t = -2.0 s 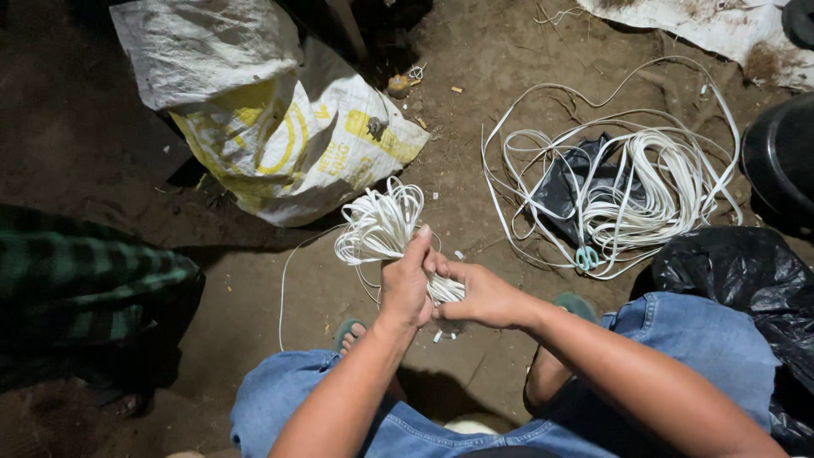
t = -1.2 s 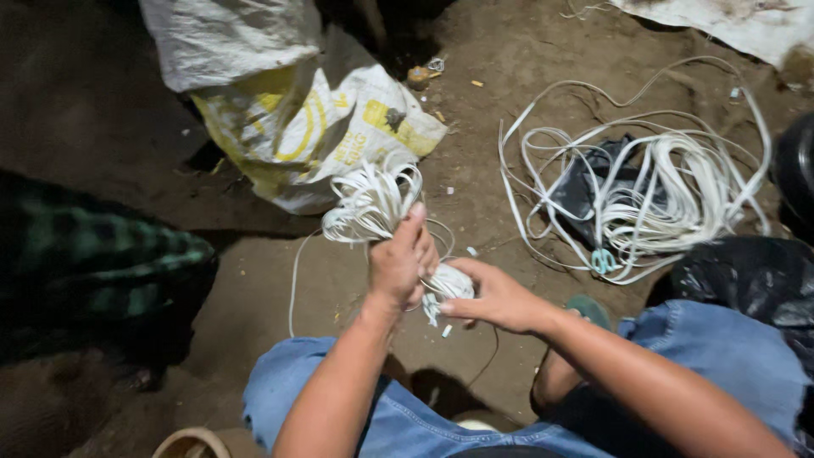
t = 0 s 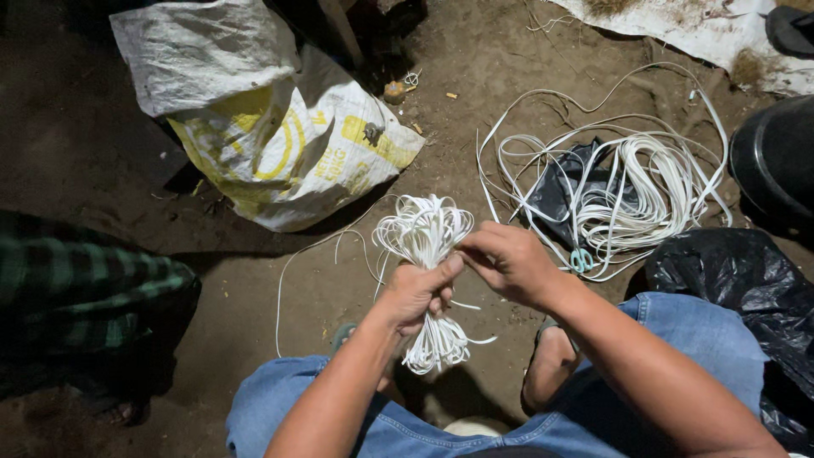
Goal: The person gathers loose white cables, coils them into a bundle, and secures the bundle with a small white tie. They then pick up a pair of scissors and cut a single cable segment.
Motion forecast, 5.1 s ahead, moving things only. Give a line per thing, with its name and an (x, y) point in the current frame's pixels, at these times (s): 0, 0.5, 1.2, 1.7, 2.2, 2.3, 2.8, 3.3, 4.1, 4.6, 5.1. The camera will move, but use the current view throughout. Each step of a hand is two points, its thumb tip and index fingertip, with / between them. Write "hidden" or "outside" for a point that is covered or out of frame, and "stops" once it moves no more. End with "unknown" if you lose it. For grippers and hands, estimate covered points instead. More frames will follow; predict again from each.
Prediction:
looped bundle of white cables: (427, 257) (422, 252) (258, 242) (259, 238) (396, 258) (406, 259) (432, 270) (391, 250) (384, 249) (373, 254) (374, 264)
left hand: (454, 260)/(453, 274) (450, 256)/(447, 277) (265, 207)/(285, 251) (277, 214)/(293, 244) (430, 265)/(423, 274) (439, 270)/(433, 279) (461, 287)/(453, 289) (416, 248)/(410, 272) (406, 234)/(415, 250) (396, 240)/(407, 270) (407, 249)/(409, 267)
right hand: (463, 260)/(460, 249) (468, 246)/(466, 237) (475, 231)/(470, 219) (482, 225)/(477, 218) (485, 245)/(474, 232) (481, 244)/(473, 239) (471, 263)/(466, 252) (530, 194)/(535, 185) (430, 286)/(423, 262) (426, 322)/(423, 300) (417, 317)/(414, 293)

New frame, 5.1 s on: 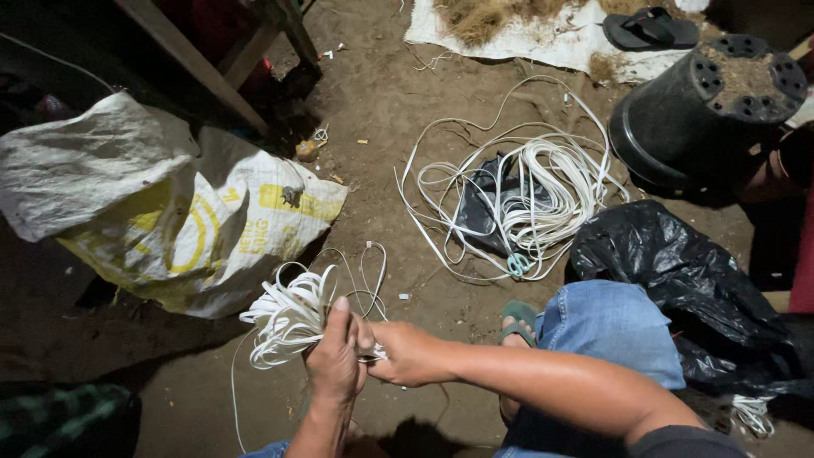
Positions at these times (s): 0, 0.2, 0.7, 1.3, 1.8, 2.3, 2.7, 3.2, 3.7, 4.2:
looped bundle of white cables: (309, 327) (307, 322) (109, 342) (347, 300) (367, 314) (336, 305) (344, 309) (323, 311) (229, 315) (271, 303)
left hand: (338, 303)/(344, 321) (324, 299)/(343, 338) (153, 304)/(170, 341) (368, 292)/(384, 298) (392, 318)/(400, 318) (364, 295)/(380, 298) (367, 291)/(382, 281) (337, 287)/(356, 304) (233, 286)/(262, 325) (296, 292)/(312, 306)
right hand: (366, 368)/(359, 344) (366, 373)/(360, 354) (411, 302)/(401, 292) (388, 304)/(381, 298) (396, 286)/(390, 281) (451, 219)/(443, 206) (387, 303)/(380, 299) (382, 318)/(369, 310) (383, 328)/(370, 323) (410, 335)/(394, 329)

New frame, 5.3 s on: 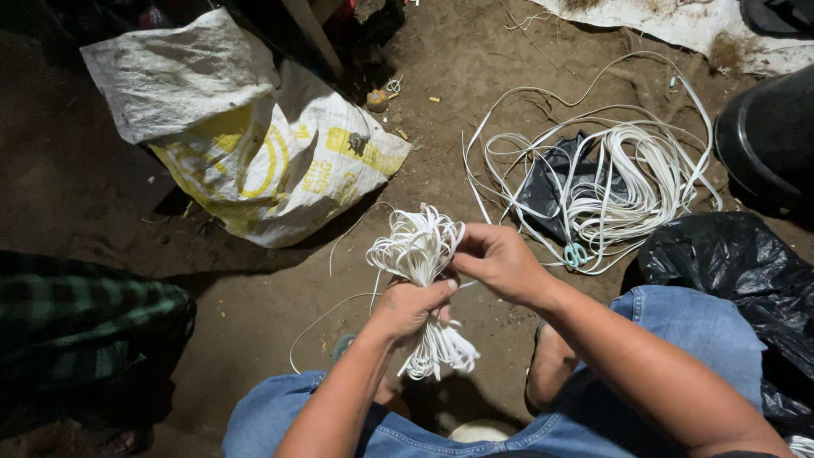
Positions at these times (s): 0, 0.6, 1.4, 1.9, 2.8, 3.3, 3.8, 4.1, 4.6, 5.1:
looped bundle of white cables: (422, 271) (395, 254) (386, 259) (384, 258) (378, 261) (346, 254) (246, 238) (401, 252) (419, 265) (424, 273)
left hand: (450, 284)/(449, 286) (424, 246)/(423, 275) (409, 245)/(417, 259) (412, 245)/(410, 247) (403, 246)/(413, 275) (366, 231)/(376, 262) (283, 227)/(299, 245) (422, 252)/(435, 262) (445, 266)/(454, 264) (456, 278)/(458, 278)
right hand: (452, 258)/(442, 253) (468, 237)/(465, 229) (437, 281)/(429, 270) (431, 294)/(428, 277) (425, 326)/(423, 314) (420, 333)/(411, 293) (478, 278)/(468, 269) (458, 258)/(448, 251) (455, 256)/(448, 250) (460, 247)/(455, 240)

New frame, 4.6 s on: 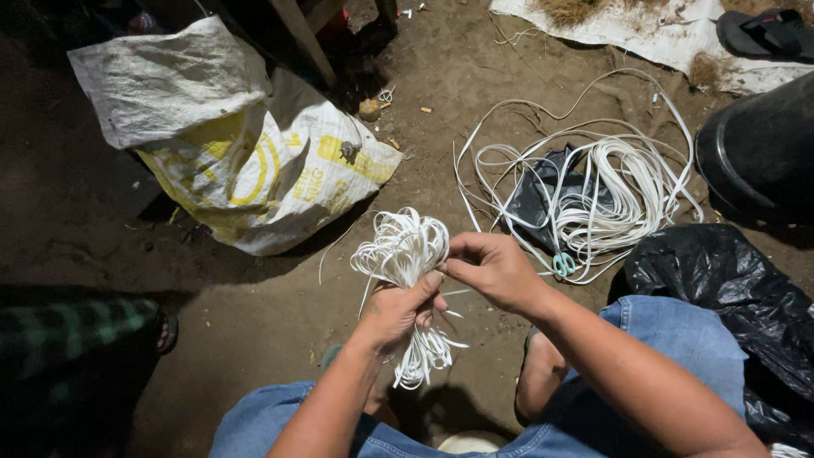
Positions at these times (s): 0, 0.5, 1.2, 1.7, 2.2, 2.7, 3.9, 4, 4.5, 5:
looped bundle of white cables: (410, 274) (415, 281) (373, 261) (390, 271) (340, 264) (220, 252) (389, 278) (398, 284) (405, 282) (408, 276)
left hand: (436, 274)/(445, 273) (446, 287)/(448, 286) (404, 253)/(403, 281) (418, 262)/(427, 272) (359, 240)/(377, 254) (252, 221)/(273, 235) (410, 276)/(417, 286) (421, 284)/(425, 297) (441, 291)/(439, 284) (437, 281)/(434, 291)
right hand: (446, 264)/(439, 259) (451, 256)/(446, 249) (517, 198)/(513, 187) (428, 281)/(424, 272) (430, 302)/(413, 288) (443, 312)/(428, 300) (444, 290)/(433, 279) (447, 279)/(440, 269) (440, 272)/(440, 264) (470, 231)/(468, 223)

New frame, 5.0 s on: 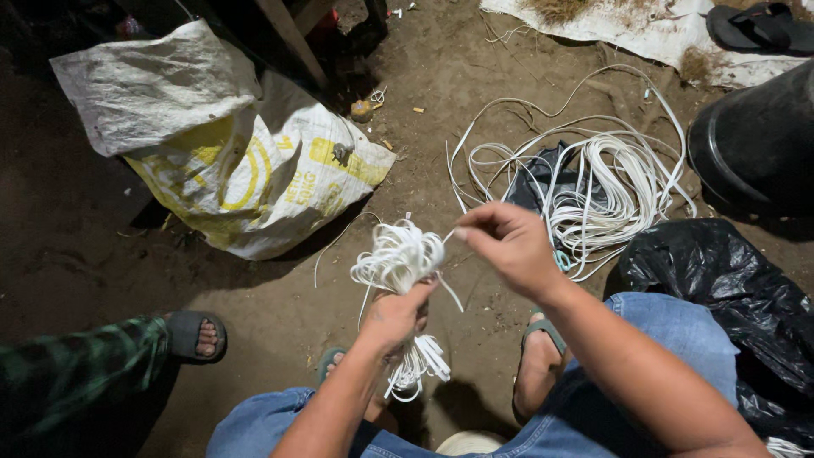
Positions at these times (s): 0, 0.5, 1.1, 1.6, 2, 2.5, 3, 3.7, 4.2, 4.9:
looped bundle of white cables: (403, 280) (384, 269) (341, 268) (237, 253) (377, 260) (398, 275) (396, 280) (414, 287) (412, 283) (394, 276)
left hand: (433, 284)/(431, 294) (408, 261)/(412, 276) (359, 245)/(376, 268) (265, 224)/(287, 257) (403, 271)/(403, 251) (424, 271)/(431, 286) (432, 286)/(426, 290) (447, 305)/(450, 299) (439, 295)/(444, 291) (429, 274)/(426, 284)
right hand: (464, 234)/(462, 225) (427, 292)/(422, 281) (419, 307)/(406, 287) (435, 301)/(421, 287) (430, 305)/(427, 299) (437, 290)/(428, 289) (458, 277)/(450, 268) (452, 297)/(439, 289) (460, 276)/(444, 265) (439, 278)/(436, 269)

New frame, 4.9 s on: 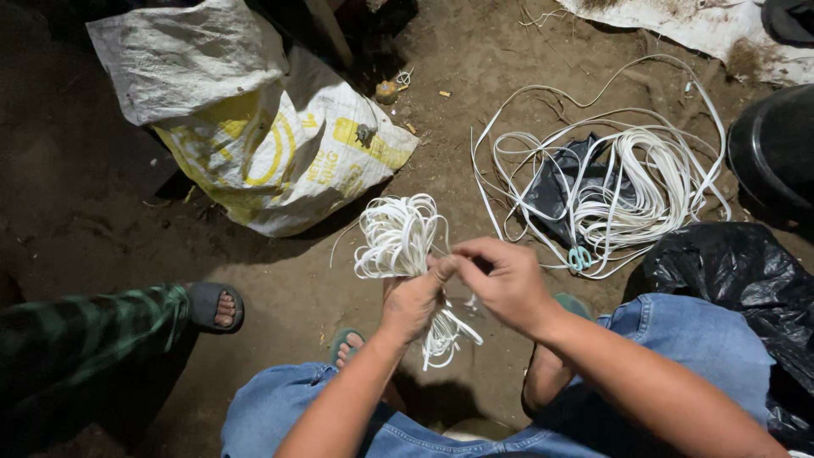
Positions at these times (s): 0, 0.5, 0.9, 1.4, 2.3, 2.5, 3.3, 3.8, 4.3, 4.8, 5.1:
looped bundle of white cables: (411, 261) (379, 255) (380, 256) (396, 259) (456, 260) (462, 265) (260, 212) (303, 224) (302, 212) (435, 263) (438, 264)
left hand: (447, 261)/(442, 271) (398, 235)/(409, 248) (416, 243)/(407, 252) (429, 246)/(425, 252) (476, 287)/(472, 278) (478, 290)/(474, 286) (302, 195)/(295, 202) (330, 208)/(340, 226) (331, 207)/(322, 204) (466, 284)/(463, 273) (461, 284)/(464, 284)
right hand: (457, 265)/(454, 257) (445, 295)/(422, 270) (445, 297)/(432, 274) (436, 292)/(437, 282) (448, 262)/(457, 227) (454, 254)/(458, 227) (459, 291)/(450, 281) (482, 264)/(473, 258) (462, 300)/(456, 291) (471, 269)/(462, 257) (464, 268)/(456, 254)

